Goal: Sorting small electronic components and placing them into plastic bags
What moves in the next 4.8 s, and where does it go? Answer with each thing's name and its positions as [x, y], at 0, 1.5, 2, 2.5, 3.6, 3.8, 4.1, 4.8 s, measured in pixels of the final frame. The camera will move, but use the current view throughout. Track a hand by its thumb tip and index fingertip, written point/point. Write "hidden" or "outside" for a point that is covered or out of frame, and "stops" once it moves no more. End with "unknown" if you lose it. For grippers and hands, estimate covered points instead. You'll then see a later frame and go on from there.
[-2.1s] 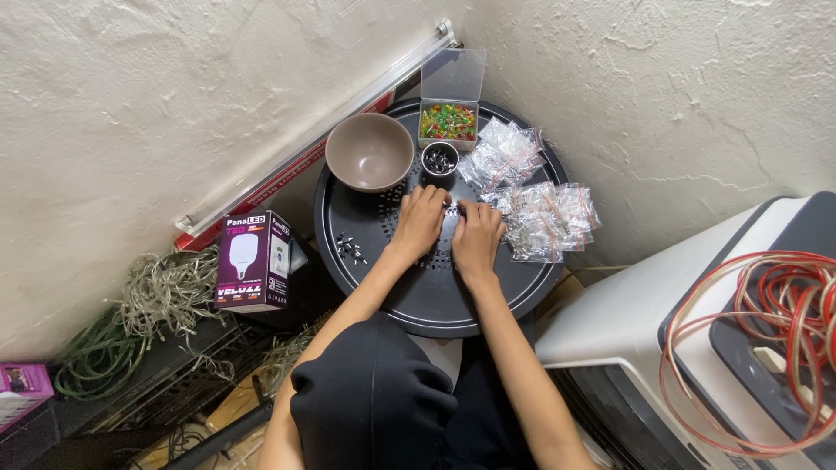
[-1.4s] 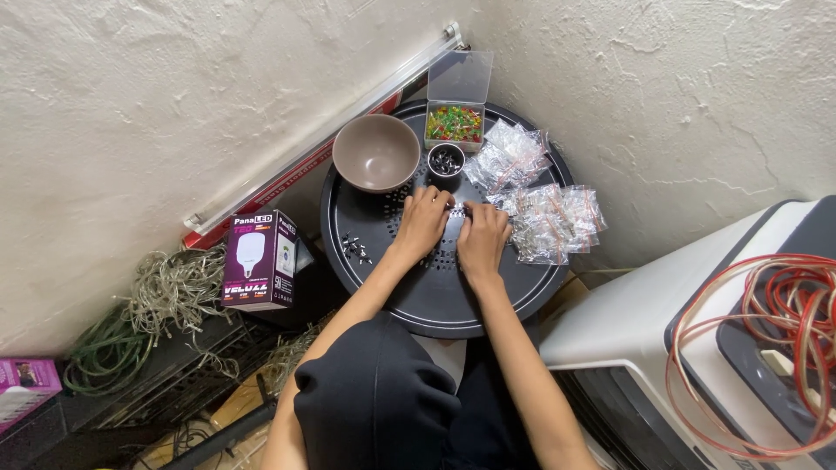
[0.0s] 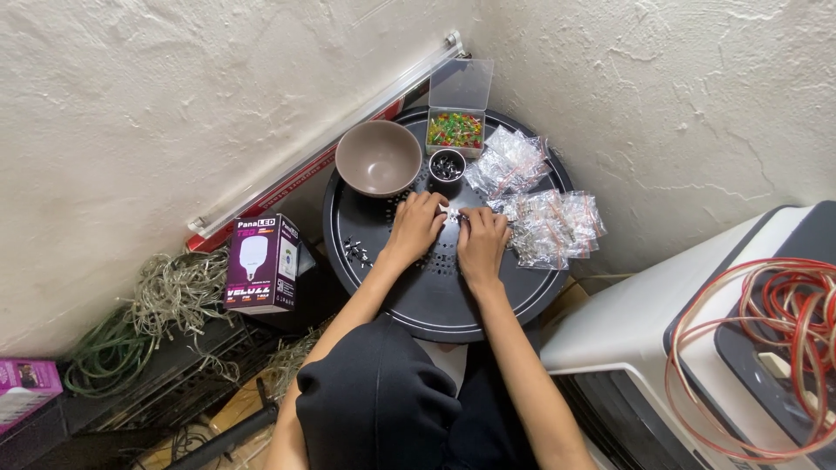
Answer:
left hand: [444, 217]/[446, 209] [380, 224]/[372, 223] [434, 222]/[425, 225] [431, 217]/[422, 220] [437, 226]/[428, 223] stops
right hand: [462, 221]/[459, 215] [372, 249]/[377, 244] [447, 223]/[446, 222] [448, 223]/[446, 221] [446, 232]/[444, 229] [446, 233]/[444, 229] [446, 236]/[446, 232] [447, 227]/[454, 221]

